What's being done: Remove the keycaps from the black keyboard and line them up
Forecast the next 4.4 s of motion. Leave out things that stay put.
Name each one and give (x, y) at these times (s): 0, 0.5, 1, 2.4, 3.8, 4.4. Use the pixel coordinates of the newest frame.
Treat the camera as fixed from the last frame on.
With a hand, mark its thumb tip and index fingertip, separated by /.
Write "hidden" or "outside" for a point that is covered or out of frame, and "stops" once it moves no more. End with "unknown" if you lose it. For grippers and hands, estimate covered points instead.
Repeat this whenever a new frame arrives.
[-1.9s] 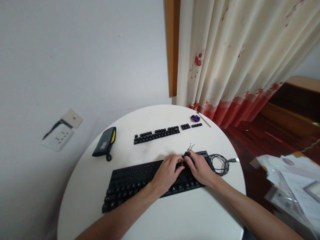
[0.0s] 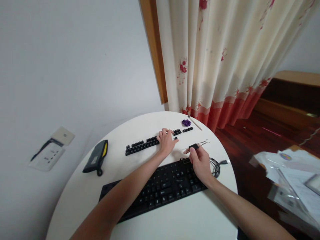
black-handled wire keycap puller: (192, 148) (193, 148) (191, 149) (179, 163) (182, 156) (194, 146)
left hand: (177, 139)/(173, 133) (176, 137)/(172, 131) (177, 139)/(172, 133) (181, 179)/(179, 176) (178, 174)/(180, 171) (182, 140)/(181, 139)

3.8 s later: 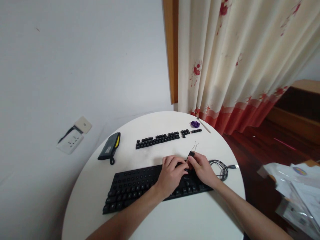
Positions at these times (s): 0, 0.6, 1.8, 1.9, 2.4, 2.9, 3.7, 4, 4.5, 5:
black-handled wire keycap puller: (191, 154) (204, 146) (202, 149) (202, 149) (202, 149) (201, 148) (194, 154) stops
left hand: (186, 171)/(188, 168) (190, 140)/(190, 139) (184, 138)/(181, 134) (185, 138)/(181, 137) (186, 138)/(183, 139) (188, 136)/(183, 136) (180, 165)/(184, 166) (180, 157)/(182, 154) (184, 139)/(183, 139) (185, 138)/(183, 138)
right hand: (188, 156)/(188, 164) (201, 146)/(198, 153) (198, 149)/(194, 156) (199, 149)/(195, 156) (198, 150)/(194, 157) (198, 150)/(194, 157) (192, 156)/(193, 161) stops

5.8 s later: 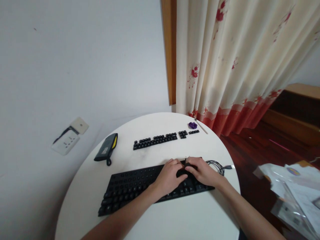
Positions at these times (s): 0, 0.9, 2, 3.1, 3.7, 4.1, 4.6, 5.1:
black-handled wire keycap puller: (187, 163) (192, 155) (205, 147) (203, 148) (206, 145) (199, 149) (194, 160) (193, 164)
left hand: (187, 176)/(187, 173) (187, 169)/(187, 165) (191, 140)/(190, 138) (190, 136)/(186, 129) (183, 167)/(187, 164) (189, 176)/(192, 167) (189, 175)/(191, 168) (194, 175)/(192, 169)
right hand: (187, 167)/(189, 172) (189, 158)/(189, 163) (202, 146)/(198, 153) (200, 149)/(196, 155) (204, 146)/(201, 151) (197, 150)/(196, 153) (193, 162)/(195, 166) (192, 167)/(192, 171)

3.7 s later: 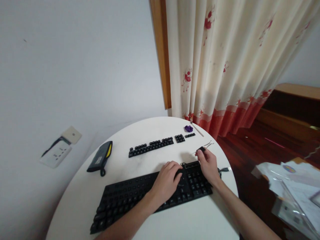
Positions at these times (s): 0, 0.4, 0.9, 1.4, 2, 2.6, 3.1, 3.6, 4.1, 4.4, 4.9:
black-handled wire keycap puller: (202, 149) (195, 153) (191, 165) (190, 170) (190, 163) (193, 161) (193, 162) (207, 153) (205, 155) stops
black keycap: hidden hidden hidden hidden hidden hidden hidden (186, 148) (190, 143) (189, 140) (188, 139)
left hand: (180, 173)/(183, 170) (186, 182)/(188, 173) (186, 181)/(188, 174) (191, 181)/(189, 175) (191, 178)/(190, 175) (189, 176)/(192, 173) (190, 177)/(192, 172) (187, 151)/(187, 148) (192, 144)/(190, 139) (190, 141)/(187, 134) (189, 139)/(185, 132)
right hand: (199, 150)/(197, 155) (193, 155)/(192, 157) (189, 167)/(192, 171) (188, 173)/(189, 177) (190, 166)/(193, 172) (191, 164)/(192, 170) (190, 166)/(192, 172) (204, 155)/(201, 161) (202, 157)/(199, 163) stops

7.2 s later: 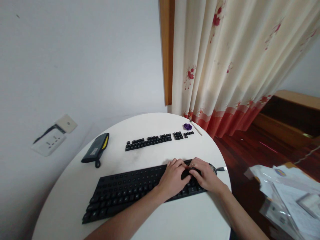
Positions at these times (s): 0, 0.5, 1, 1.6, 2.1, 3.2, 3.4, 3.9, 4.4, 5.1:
black-handled wire keycap puller: (191, 168) (192, 162) (192, 160) (195, 159) (196, 159) (209, 153) (208, 153) (207, 154) stops
left hand: (190, 175)/(189, 173) (191, 175)/(189, 172) (191, 174)/(189, 172) (191, 173)/(193, 167) (191, 174)/(193, 169) (193, 145)/(193, 144) (193, 143)/(192, 142) (192, 140)/(190, 132) (190, 137)/(187, 130) (191, 138)/(189, 130)
right hand: (190, 170)/(189, 174) (190, 165)/(192, 170) (191, 163)/(192, 169) (193, 162)/(193, 166) (194, 161)/(194, 168) (206, 154)/(202, 160) (206, 155)/(202, 161) stops

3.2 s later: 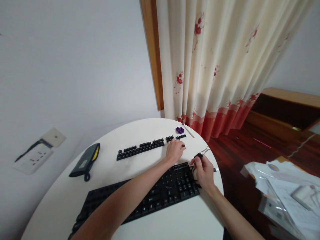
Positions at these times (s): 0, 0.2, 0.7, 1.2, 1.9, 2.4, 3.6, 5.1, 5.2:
black-handled wire keycap puller: (199, 156) (198, 156) (197, 157) (197, 158) (196, 157) (191, 159) (189, 164) (201, 156) (200, 157)
left hand: (186, 148)/(185, 147) (186, 146)/(185, 146) (185, 144)/(182, 136) (183, 141)/(179, 134) (183, 142)/(180, 134) (179, 165)/(184, 165) (187, 177)/(186, 178) (183, 152)/(183, 150) (185, 147)/(185, 145)
right hand: (196, 157)/(193, 164) (196, 158)/(193, 165) (195, 159)/(192, 165) (195, 159)/(191, 166) (194, 159)/(191, 165) (189, 161)/(190, 166) (187, 166)/(188, 173) (199, 157)/(196, 164) (198, 157)/(195, 164)

